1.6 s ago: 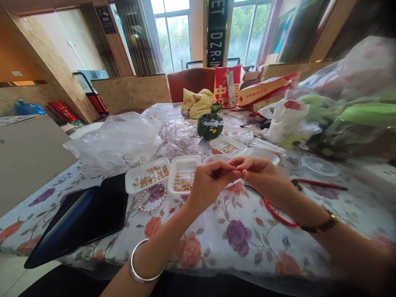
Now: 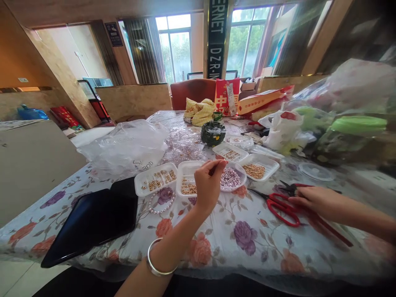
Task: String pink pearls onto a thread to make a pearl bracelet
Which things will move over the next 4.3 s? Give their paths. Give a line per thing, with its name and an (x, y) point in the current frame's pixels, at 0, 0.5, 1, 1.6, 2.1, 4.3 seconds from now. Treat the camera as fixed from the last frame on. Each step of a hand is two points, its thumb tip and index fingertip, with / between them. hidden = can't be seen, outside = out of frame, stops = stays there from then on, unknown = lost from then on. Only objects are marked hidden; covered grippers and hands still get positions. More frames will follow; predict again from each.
red-handled pliers: (295, 191) (286, 178) (274, 162) (226, 169) (230, 166) (235, 169)
left hand: (226, 161)/(229, 164) (225, 162)/(229, 164) (225, 162)/(229, 165) (217, 159)/(221, 162) (219, 159)/(223, 163) (229, 165)/(232, 164)

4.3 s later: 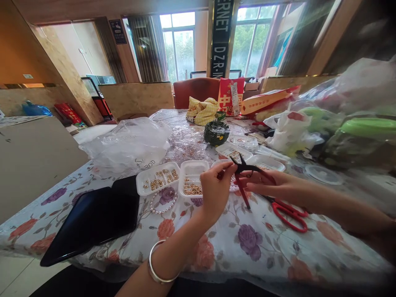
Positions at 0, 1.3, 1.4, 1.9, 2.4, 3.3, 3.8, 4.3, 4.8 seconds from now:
red-handled pliers: (243, 170) (263, 158) (264, 158) (262, 162) (274, 156) (259, 172) (260, 173) (262, 175) (262, 176)
small pearl and thread piece: (235, 165) (240, 179) (240, 180) (240, 180) (241, 169) (245, 166) stops
left hand: (235, 166)/(238, 164) (239, 181)/(243, 186) (239, 183)/(241, 188) (240, 182)/(242, 190) (241, 173)/(244, 172) (240, 173)/(250, 168) stops
right hand: (247, 186)/(236, 179) (253, 175)/(248, 171) (253, 174)/(249, 171) (249, 174)/(248, 175) (260, 171)/(261, 174) (257, 179)/(250, 171) (258, 180)/(250, 173) (259, 181)/(251, 177) (257, 182)/(252, 178)

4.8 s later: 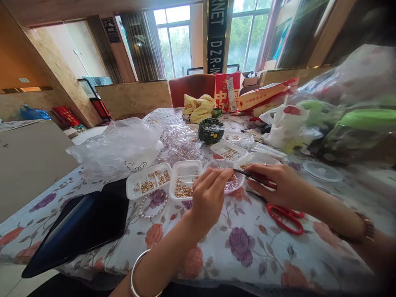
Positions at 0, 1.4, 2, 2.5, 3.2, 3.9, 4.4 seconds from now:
red-handled pliers: (254, 177) (260, 170) (248, 185) (248, 185) (247, 184) (246, 181) (259, 180)
right hand: (249, 183)/(243, 179) (253, 187)/(249, 184) (251, 217)/(239, 209) (252, 215)/(243, 208) (247, 209)/(245, 207) (240, 194)/(241, 198) (256, 192)/(251, 188)

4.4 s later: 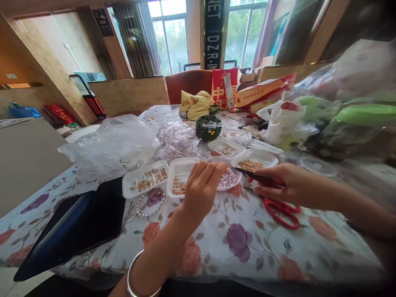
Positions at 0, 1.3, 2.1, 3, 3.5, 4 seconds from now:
red-handled pliers: (257, 177) (254, 178) (247, 176) (241, 180) (233, 183) (235, 182)
small pearl and thread piece: (227, 165) (228, 168) (224, 165) (222, 165) (216, 165) (218, 163)
left hand: (222, 172)/(229, 168) (222, 172)/(228, 171) (222, 170)/(223, 176) (214, 166)/(222, 167) (210, 166)/(218, 167) (210, 165)/(219, 166)
right hand: (254, 189)/(248, 185) (251, 186)/(247, 186) (245, 182)/(244, 185) (239, 197)/(245, 205) (229, 202)/(235, 206) (233, 202)/(229, 199)

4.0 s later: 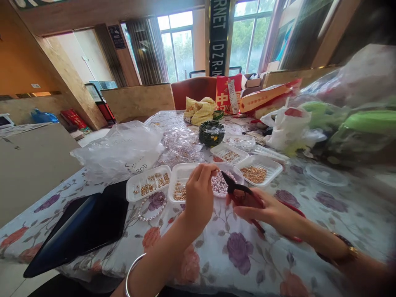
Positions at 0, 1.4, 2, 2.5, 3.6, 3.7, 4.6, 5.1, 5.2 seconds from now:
red-handled pliers: (235, 189) (238, 189) (238, 189) (237, 188) (242, 188) (243, 187) (251, 187) stops
small pearl and thread piece: (218, 169) (220, 170) (221, 170) (221, 170) (224, 170) (225, 170) (229, 174) (229, 179) (228, 180)
left hand: (210, 172)/(219, 172) (212, 172)/(222, 173) (213, 172)/(222, 174) (213, 172)/(221, 174) (220, 174)/(226, 174) (221, 174)/(226, 170) (225, 178)/(233, 174) (226, 180)/(232, 184) (226, 180)/(230, 186)
right hand: (232, 210)/(229, 206) (237, 214)/(228, 203) (236, 213)/(226, 202) (235, 212)/(228, 202) (237, 198)/(234, 203) (239, 197)/(236, 202) (246, 198)/(245, 201) (249, 195)/(243, 191) (248, 196)/(244, 192)

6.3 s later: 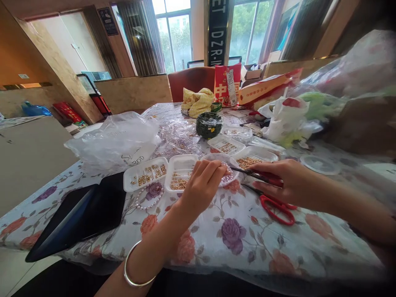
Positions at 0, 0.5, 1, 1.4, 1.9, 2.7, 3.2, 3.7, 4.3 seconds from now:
red-handled pliers: (255, 174) (255, 175) (251, 176) (247, 176) (245, 178) (243, 177) stops
small pearl and thread piece: (226, 167) (228, 168) (224, 167) (223, 166) (221, 166) (220, 163) stops
left hand: (226, 175)/(229, 172) (226, 174)/(230, 173) (224, 171)/(225, 174) (223, 170)/(222, 177) (221, 170)/(221, 181) (218, 171)/(220, 166) (218, 169)/(225, 162) (214, 168)/(225, 163) (215, 168)/(224, 165)
right hand: (253, 183)/(245, 176) (255, 184)/(247, 178) (251, 182)/(245, 180) (245, 183)/(244, 187) (243, 186)/(242, 190) (241, 185)/(239, 183) (243, 184)/(239, 180) stops

